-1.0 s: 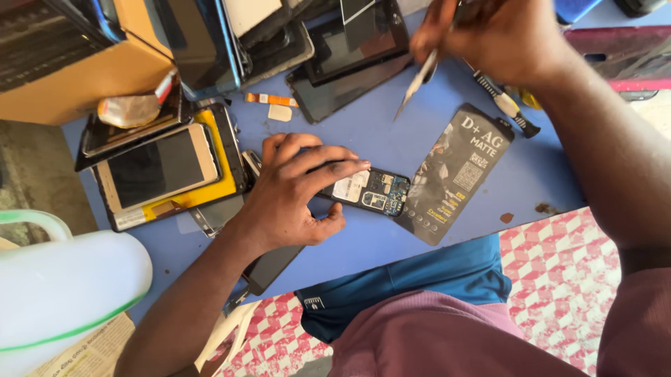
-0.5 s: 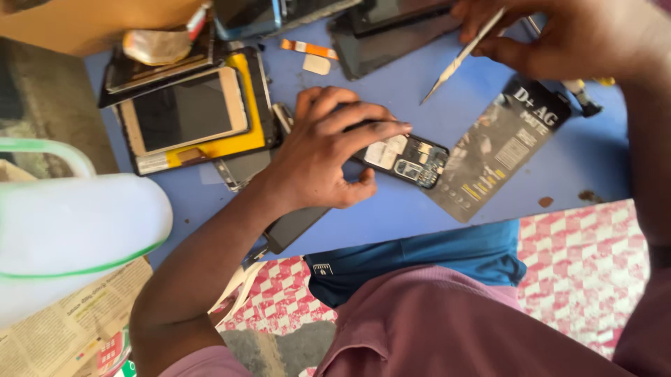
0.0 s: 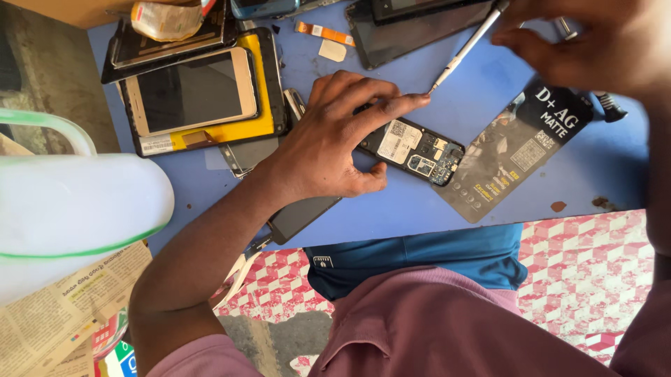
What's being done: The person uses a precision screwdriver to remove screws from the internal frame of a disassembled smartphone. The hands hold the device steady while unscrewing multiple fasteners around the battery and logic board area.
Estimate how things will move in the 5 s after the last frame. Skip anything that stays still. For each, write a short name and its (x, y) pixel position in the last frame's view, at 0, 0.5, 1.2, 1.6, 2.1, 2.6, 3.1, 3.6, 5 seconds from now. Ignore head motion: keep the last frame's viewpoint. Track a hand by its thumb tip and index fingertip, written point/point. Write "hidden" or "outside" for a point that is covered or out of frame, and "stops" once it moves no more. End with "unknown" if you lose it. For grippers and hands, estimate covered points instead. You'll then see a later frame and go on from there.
screwdriver with black and white ribbed grip: (603, 98) (603, 98) (605, 70) (571, 47) hidden (440, 41) hidden (213, 80) (352, 122)
small black phone with open back: (411, 148) (415, 142) (416, 144) (424, 154) (437, 176) (441, 173) (446, 166) stops
left hand: (378, 166)/(426, 100) (384, 168)/(410, 75) (386, 169)/(416, 89) (391, 178)/(425, 92) (392, 214)/(442, 93) (403, 212)/(443, 70) (409, 200)/(425, 57) (410, 206)/(425, 62) (409, 202)/(424, 72)
right hand: (512, 48)/(517, 34) (560, 104)/(590, 62) (560, 81)/(586, 41) (560, 62)/(574, 32) (507, 80)/(490, 73) (539, 50)/(528, 54) (443, 89)/(464, 35) (460, 104)/outside (443, 162)/(442, 112)

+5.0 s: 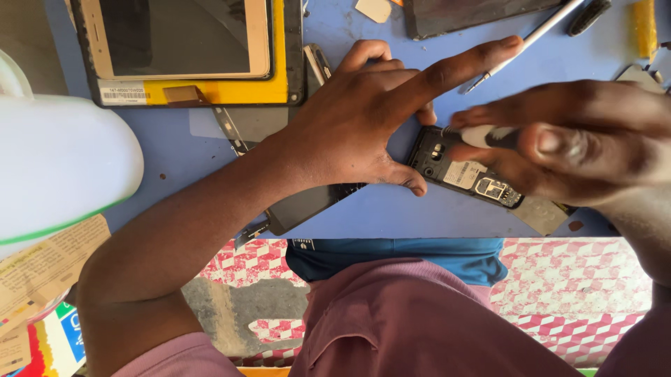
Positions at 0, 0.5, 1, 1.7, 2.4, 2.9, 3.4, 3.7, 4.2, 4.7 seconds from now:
screwdriver with black and white ribbed grip: (482, 136) (490, 135) (490, 130) (478, 152) (502, 127) (490, 144) (472, 140) (480, 152) (488, 142) (494, 137)
left hand: (416, 197)/(482, 56) (419, 199)/(492, 44) (422, 198)/(502, 40) (418, 201)/(483, 65) (421, 199)/(452, 111) (423, 201)/(458, 109) (425, 204)/(484, 71) stops
right hand: (471, 164)/(523, 118) (492, 162)/(532, 110) (483, 144)/(513, 105) (480, 176)/(513, 161) (498, 148)/(516, 120) (498, 179)/(483, 157) (470, 175)/(457, 150) (529, 182)/(481, 140) (511, 157)/(495, 117) (494, 161)/(494, 110)

